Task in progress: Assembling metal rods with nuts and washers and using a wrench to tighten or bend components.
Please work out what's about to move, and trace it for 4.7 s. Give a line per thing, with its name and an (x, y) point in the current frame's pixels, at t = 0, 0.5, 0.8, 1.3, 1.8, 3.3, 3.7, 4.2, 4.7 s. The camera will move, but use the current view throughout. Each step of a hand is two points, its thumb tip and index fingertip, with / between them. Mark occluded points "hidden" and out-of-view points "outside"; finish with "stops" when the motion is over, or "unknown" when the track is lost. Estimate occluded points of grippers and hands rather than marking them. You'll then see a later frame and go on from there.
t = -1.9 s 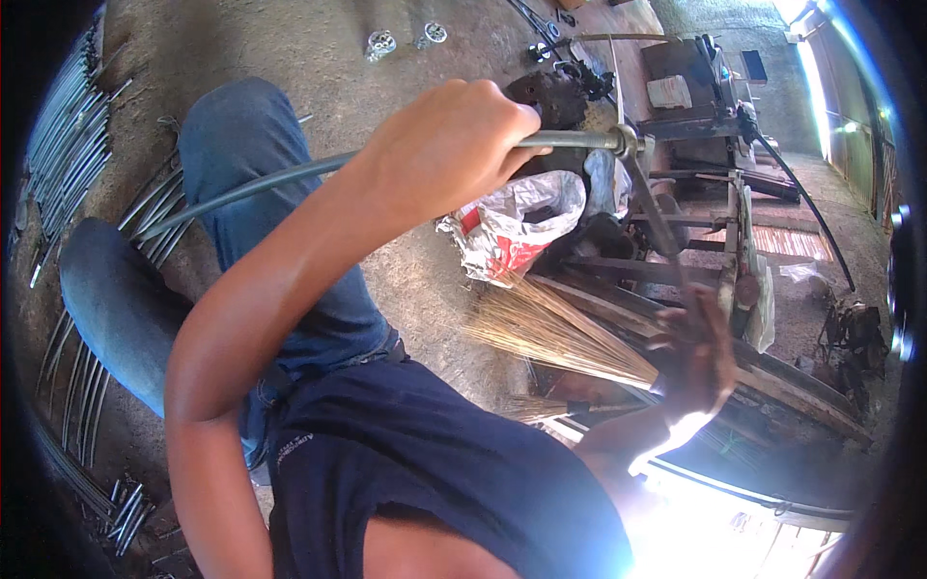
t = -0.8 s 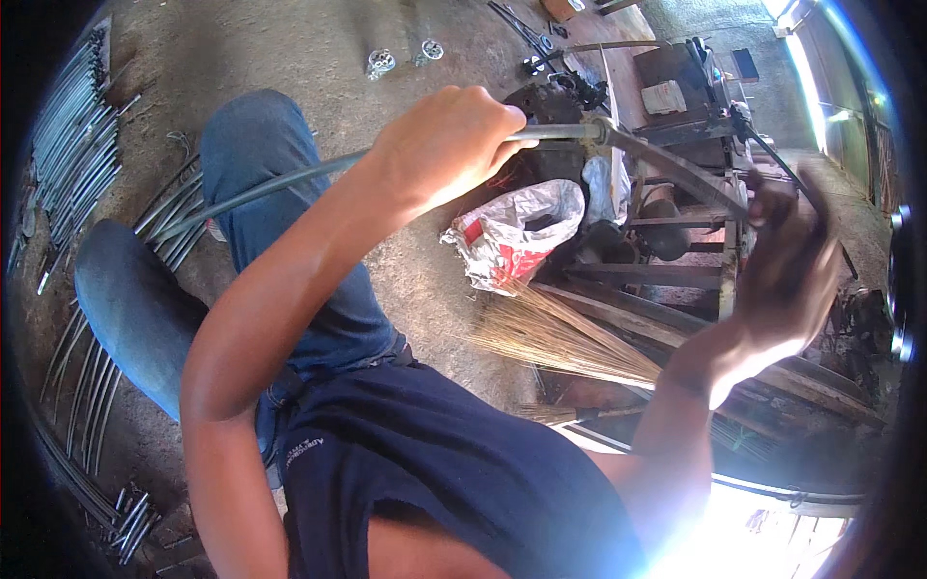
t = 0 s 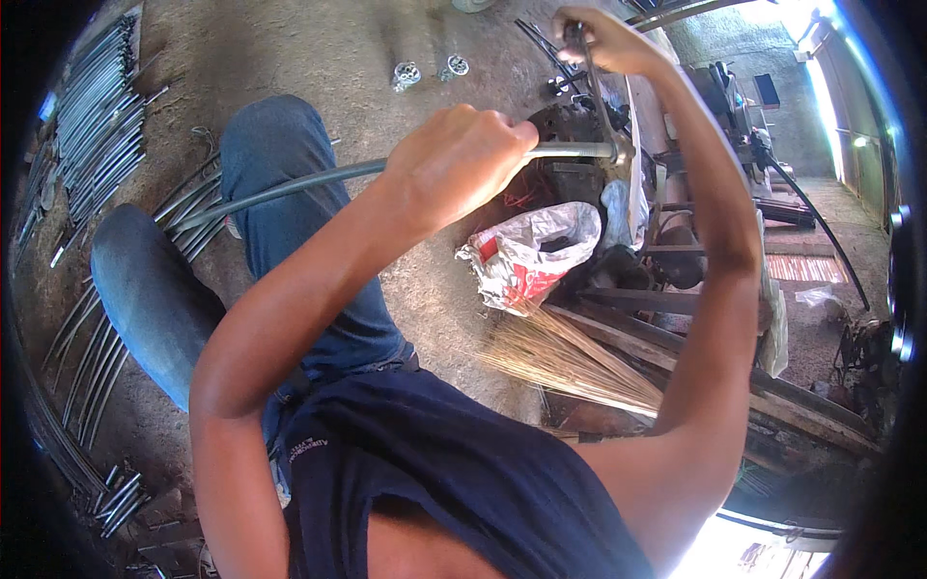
long curved metal rod: (381, 166) (384, 162) (389, 159) (382, 163) (379, 152) (393, 151) (390, 152) (388, 157) (391, 169)
steel wrench: (595, 90) (719, 171) (658, 235) (604, 179) (624, 77) (632, 83) (707, 189) (734, 177) (676, 251)
left hand: (519, 154)/(504, 151) (516, 151)/(505, 144) (513, 139)/(513, 121) (507, 137)/(552, 108) (499, 140)/(513, 132) (509, 158)/(509, 161) (503, 144)/(504, 147) (482, 148)/(483, 151) (513, 159)/(511, 162)
right hand: (564, 46)/(555, 29) (859, 188)/(845, 134) (709, 333)/(724, 277) (561, 192)/(562, 195) outside outside (811, 296)/(793, 221) (722, 291)/(656, 256) (666, 281)/(639, 232)

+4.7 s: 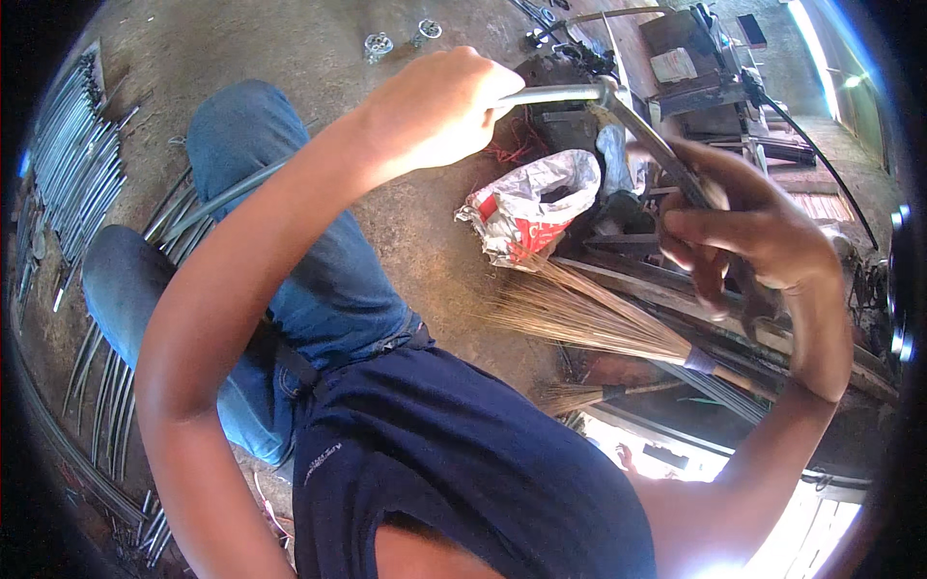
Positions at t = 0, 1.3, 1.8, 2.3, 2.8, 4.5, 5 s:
long curved metal rod: (362, 133) (354, 125) (356, 122) (355, 129) (349, 122) (329, 128) (352, 123)
steel wrench: (681, 177) (611, 3) (676, 161) (571, 77) outside (658, 89) (578, 104)
metal hex nut: (604, 93) (598, 76) (591, 71) (586, 82) (578, 65) (560, 61) (593, 68)
left hand: (490, 103)/(488, 105) (488, 97)/(487, 103) (470, 96)/(467, 104) (470, 101)/(470, 106) (455, 96)/(456, 102) (462, 89)/(456, 91) (468, 93)/(463, 89)

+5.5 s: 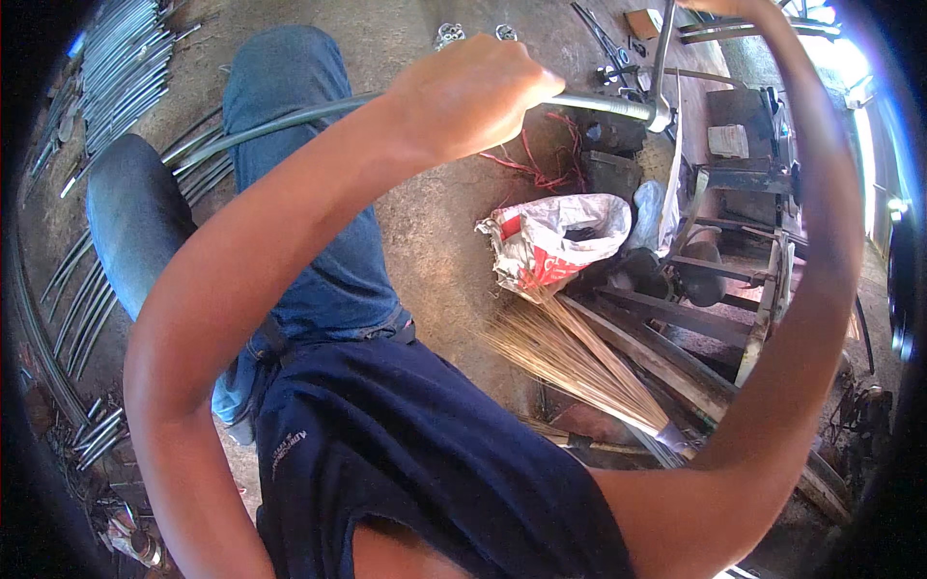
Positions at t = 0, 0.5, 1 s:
long curved metal rod: (398, 94) (411, 98) (396, 120)
steel wrench: (662, 46) (671, 124) (667, 231)
metal hex nut: (655, 114) (657, 125) (659, 140)
left hand: (513, 96)/(520, 92) (523, 96)/(536, 94) (521, 101)/(547, 84)

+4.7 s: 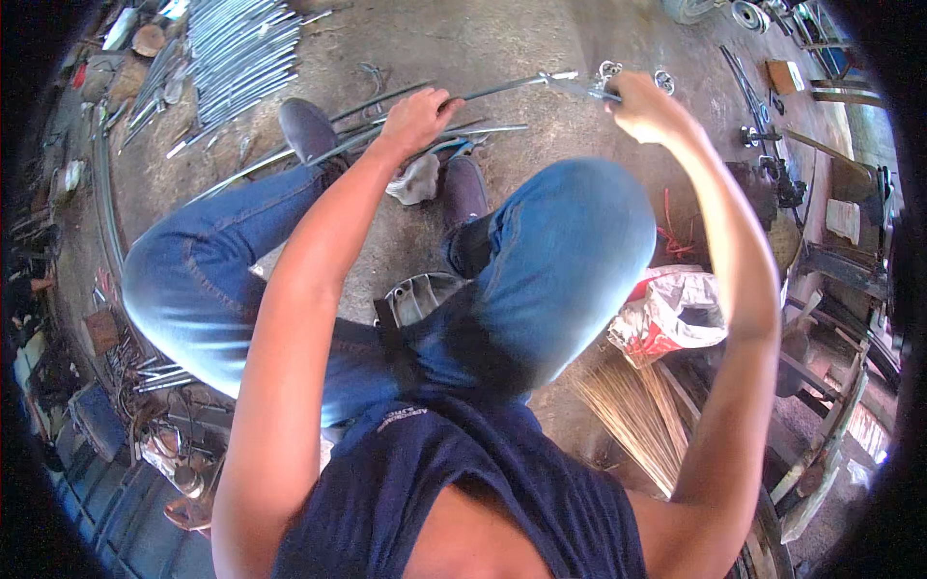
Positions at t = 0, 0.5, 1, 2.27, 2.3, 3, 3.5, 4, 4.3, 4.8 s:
long curved metal rod: (380, 132) (400, 131) (395, 132) (401, 121) (401, 121) (398, 109) (396, 128) stops
steel wrench: (587, 91) (597, 118) (580, 125) (573, 123) (574, 125) (512, 159) (558, 108) (565, 125) stops
metal hex nut: (547, 77) (568, 78) (562, 85) (548, 82) (548, 81) (544, 66) (543, 101) (550, 97) (549, 98) (542, 96)
left hand: (462, 107)/(441, 107) (513, 108)/(498, 95) (557, 98)/(546, 89) (542, 87)/(520, 94) (542, 87)/(522, 94) (524, 82)/(507, 81) (515, 108)/(501, 103) (521, 106)/(506, 101) stops
right hand: (611, 104)/(618, 106) (599, 136)/(609, 146) (594, 151)/(598, 165) (563, 136)/(577, 162) (561, 138)/(575, 163) (521, 162)/(519, 185) (569, 118)/(570, 139) (575, 137)/(574, 158) stops

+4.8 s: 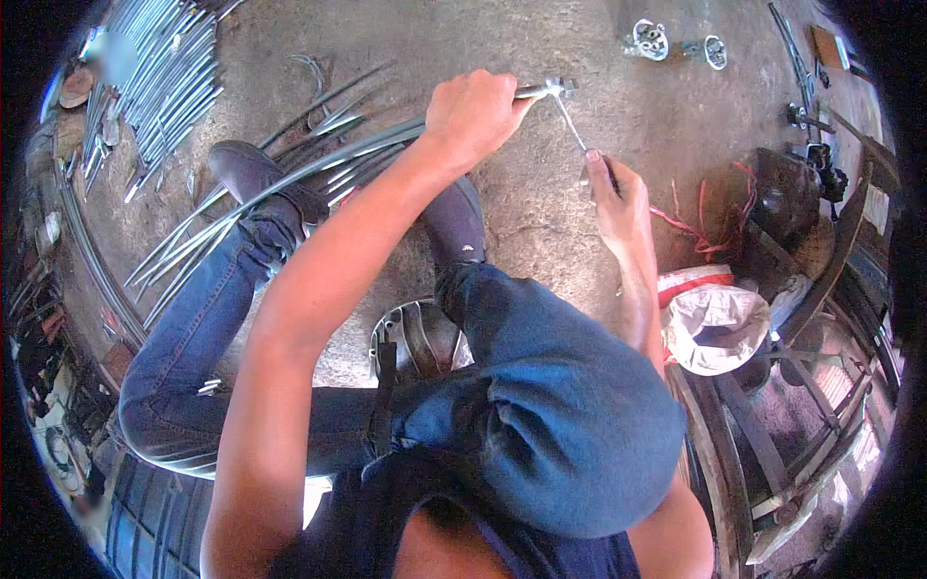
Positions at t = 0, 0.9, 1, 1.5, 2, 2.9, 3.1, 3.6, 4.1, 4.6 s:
long curved metal rod: (342, 155) (157, 285) (159, 350) (300, 384) (337, 344) (443, 411) (452, 416) (449, 419) (440, 409) (426, 470)
steel wrench: (578, 136) (869, 400) hidden (726, 453) (718, 405) (673, 419) (668, 419) (702, 360) (752, 295) (767, 263)
metal hex nut: (555, 87) hidden hidden (751, 442) (743, 368) (696, 387) (699, 385) (719, 337) (752, 324) (742, 298)
right hand: (593, 158)/(592, 179) (808, 482)/(805, 426) (769, 566)/(791, 517) (716, 481)/(714, 461) (705, 437)/(702, 419) (659, 444)/(658, 440) (654, 442)/(643, 432) (686, 361)/(686, 349) (732, 308)/(726, 265) (790, 196)/(787, 188)

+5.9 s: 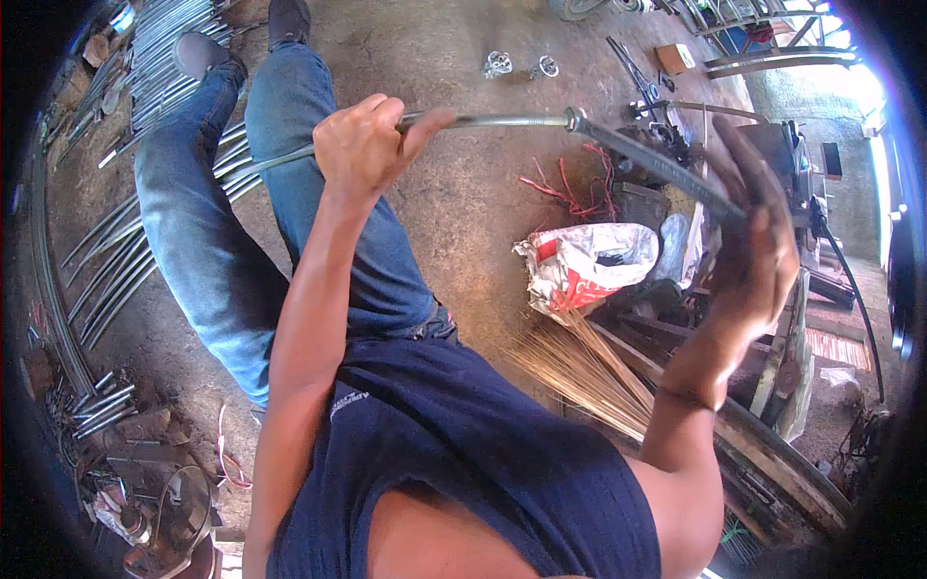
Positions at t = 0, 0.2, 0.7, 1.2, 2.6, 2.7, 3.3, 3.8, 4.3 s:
long curved metal rod: (391, 122) (405, 128) (411, 121) (412, 113) (413, 74) (412, 72) (406, 65) (398, 69) (398, 74)
steel wrench: (669, 171) (660, 203) (672, 168) (621, 161) (616, 20) (635, 24) (629, 120) (607, 51) outside
metal hex nut: (575, 120) (575, 123) (580, 116) (580, 98) (603, 64) (600, 58) (605, 44) (631, 51) (605, 52)
left hand: (434, 106)/(387, 134) (436, 121)/(385, 135) (434, 133)/(398, 120) (449, 123)/(407, 114) (443, 90)/(399, 81) (446, 87)/(402, 78) (443, 71)/(406, 65) (436, 71)/(421, 56) (446, 77)/(434, 38)
right hand: (762, 206)/(747, 140) (707, 275)/(684, 216) (707, 204)/(688, 218) (624, 202)/(651, 252) outside (741, 46)/(768, 29) (624, 169)/(638, 199) (555, 32)/(556, 47) unknown

